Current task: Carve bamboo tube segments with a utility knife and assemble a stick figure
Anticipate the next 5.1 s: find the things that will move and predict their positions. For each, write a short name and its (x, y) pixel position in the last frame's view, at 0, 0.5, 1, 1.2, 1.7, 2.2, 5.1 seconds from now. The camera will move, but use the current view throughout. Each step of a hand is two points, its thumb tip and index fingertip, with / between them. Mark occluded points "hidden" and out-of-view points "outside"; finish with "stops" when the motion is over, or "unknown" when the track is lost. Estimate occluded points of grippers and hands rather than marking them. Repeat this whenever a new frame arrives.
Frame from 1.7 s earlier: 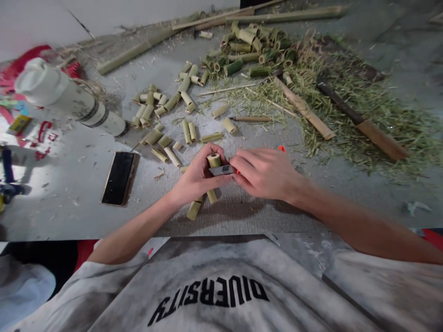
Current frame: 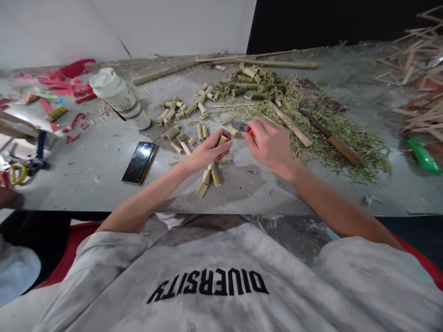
orange utility knife: (248, 129) (252, 137) (248, 147) (249, 146) (245, 147) (239, 155) (259, 132)
left hand: (236, 139)/(229, 142) (228, 139)/(225, 133) (229, 147)/(232, 142) (223, 139)/(232, 134) (233, 159)/(230, 143) (235, 167)/(226, 147) (232, 154)/(222, 145)
right hand: (244, 132)/(244, 131) (243, 139)/(241, 135) (241, 148)/(238, 144) (242, 147)/(239, 145) (239, 149)/(238, 147) (233, 155)/(233, 153) (252, 136)/(258, 142)

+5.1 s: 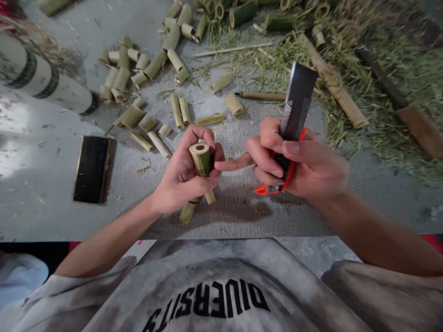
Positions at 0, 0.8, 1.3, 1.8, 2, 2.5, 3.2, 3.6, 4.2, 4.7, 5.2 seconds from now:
orange utility knife: (291, 134) (286, 142) (246, 163) (241, 167) (239, 167) (234, 166) (234, 163) (233, 165) (235, 161) (235, 163) (248, 149)
short green bamboo tube segment: (201, 159) (204, 161) (210, 156) (210, 157) (209, 155) (206, 153) (204, 153) (204, 150) (199, 148) (205, 152) (200, 157)
left hand: (227, 181)/(209, 150) (225, 183)/(214, 156) (236, 186)/(220, 148) (238, 180)/(219, 155) (238, 178)/(219, 155) (235, 176)/(217, 148) (238, 175)/(213, 154) (237, 179)/(216, 143) (238, 171)/(211, 143) (237, 177)/(215, 151) (234, 174)/(209, 155)
right hand: (274, 148)/(284, 153) (281, 155)/(278, 161) (239, 167)/(237, 165) (235, 168)/(238, 167) (237, 166)/(236, 166) (235, 166)/(230, 163) (236, 162)/(226, 156) (235, 164)/(229, 161) (235, 161)/(226, 153) (236, 164)/(227, 156) (243, 156)/(230, 133)

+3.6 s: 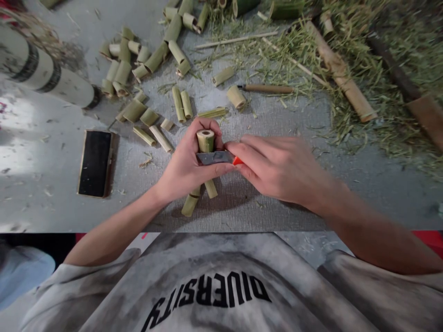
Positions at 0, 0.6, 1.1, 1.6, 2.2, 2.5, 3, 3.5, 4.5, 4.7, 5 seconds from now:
orange utility knife: (235, 159) (237, 155) (237, 157) (250, 142) (238, 162) (237, 163) (236, 163) (238, 156) (237, 158) stops
short green bamboo tube segment: (206, 144) (201, 141) (207, 145) (202, 150) (206, 147) (204, 148) (201, 146) (198, 148) (204, 144) stops
left hand: (239, 172)/(218, 137) (240, 164)/(213, 136) (239, 171)/(217, 145) (236, 167)/(211, 148) (240, 171)/(216, 147) (242, 177)/(215, 151) (242, 175)/(213, 149) (238, 160)/(207, 148) (244, 171)/(218, 138) (238, 166)/(217, 146) (238, 168)/(214, 152)
right hand: (237, 158)/(231, 155) (237, 154)/(228, 147) (238, 158)/(229, 149) (245, 149)/(232, 126) (235, 161)/(230, 155) (232, 163)/(227, 153) (226, 165)/(228, 150) (224, 163)/(227, 143) (235, 156)/(230, 152) (235, 159)/(231, 150) (234, 161)/(232, 149)

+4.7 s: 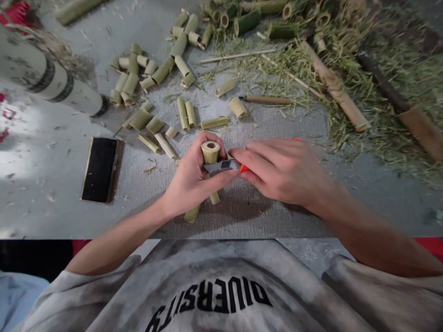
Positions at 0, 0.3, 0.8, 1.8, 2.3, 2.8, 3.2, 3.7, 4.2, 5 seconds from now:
orange utility knife: (242, 166) (242, 168) (242, 164) (298, 109) (270, 139) (260, 152) (258, 154) (258, 154) (256, 157) (335, 95)
short green bamboo tube segment: (210, 154) (209, 153) (206, 156) (220, 154) (224, 151) (222, 146) (222, 144) (222, 144) (222, 144) (236, 163)
left hand: (241, 174)/(221, 155) (242, 176)/(219, 160) (243, 168)/(216, 161) (219, 150)/(226, 148) (232, 156)/(212, 152) (229, 156)/(208, 149) (220, 146)/(210, 145) (222, 142)/(210, 149) (222, 144)/(211, 149) (230, 157)/(218, 164)
right hand: (238, 166)/(234, 158) (237, 168)/(234, 157) (232, 168)/(235, 152) (287, 117)/(280, 101) (262, 145)/(252, 134) (254, 156)/(251, 155) (253, 157)/(250, 157) (252, 157)/(251, 157) (249, 160)/(248, 159) (295, 111)/(293, 112)

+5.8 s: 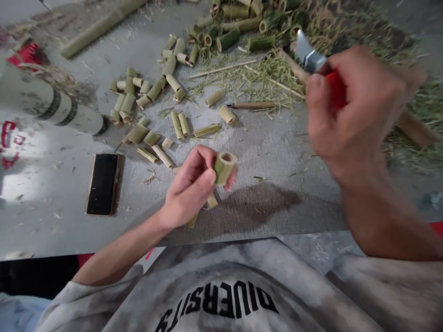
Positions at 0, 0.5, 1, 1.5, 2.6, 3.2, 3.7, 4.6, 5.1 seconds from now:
orange utility knife: (330, 78) (242, 161) (287, 111) (257, 143) (242, 166) (239, 170) stops
short green bamboo tube segment: (224, 168) (212, 147) (211, 150) (215, 156) (208, 163) (203, 163) (201, 161) stops
left hand: (215, 160)/(208, 166) (210, 147)/(199, 152) (208, 151)/(202, 155) (216, 161)/(204, 153) (221, 166)/(222, 161) (216, 178)/(213, 162) (231, 179)/(215, 158) (230, 182)/(214, 160) (235, 188)/(212, 165)
right hand: (287, 98)/(288, 106) (234, 163)/(238, 164) (278, 108)/(274, 114) (245, 148)/(242, 146) (233, 169)/(237, 167) (231, 173)/(236, 170) (228, 171)/(233, 167) (227, 173)/(234, 168) (231, 174)/(235, 171)

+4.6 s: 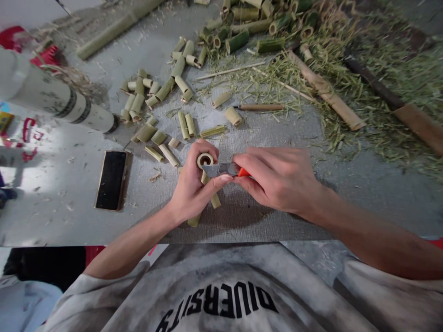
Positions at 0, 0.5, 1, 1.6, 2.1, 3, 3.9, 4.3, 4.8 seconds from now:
orange utility knife: (242, 171) (242, 174) (242, 173) (243, 173) (242, 173) (243, 176) (243, 179) (243, 180) (254, 164)
short green bamboo tube segment: (205, 162) (203, 164) (203, 165) (206, 166) (203, 166) (203, 170) (207, 179) (205, 187) (207, 162)
left hand: (234, 184)/(218, 162) (238, 190)/(216, 167) (237, 192)/(216, 167) (237, 186)/(218, 171) (240, 191)/(216, 171) (243, 191)/(213, 176) (244, 197)/(215, 186) (245, 196)/(209, 192) (221, 170)/(213, 162)
right hand: (231, 175)/(238, 170) (234, 176)/(239, 174) (234, 175)/(238, 172) (235, 173)/(240, 173) (234, 175)/(238, 173) (236, 175)/(238, 175) (234, 183)/(236, 176) (234, 185)/(235, 175) (240, 170)/(239, 163)

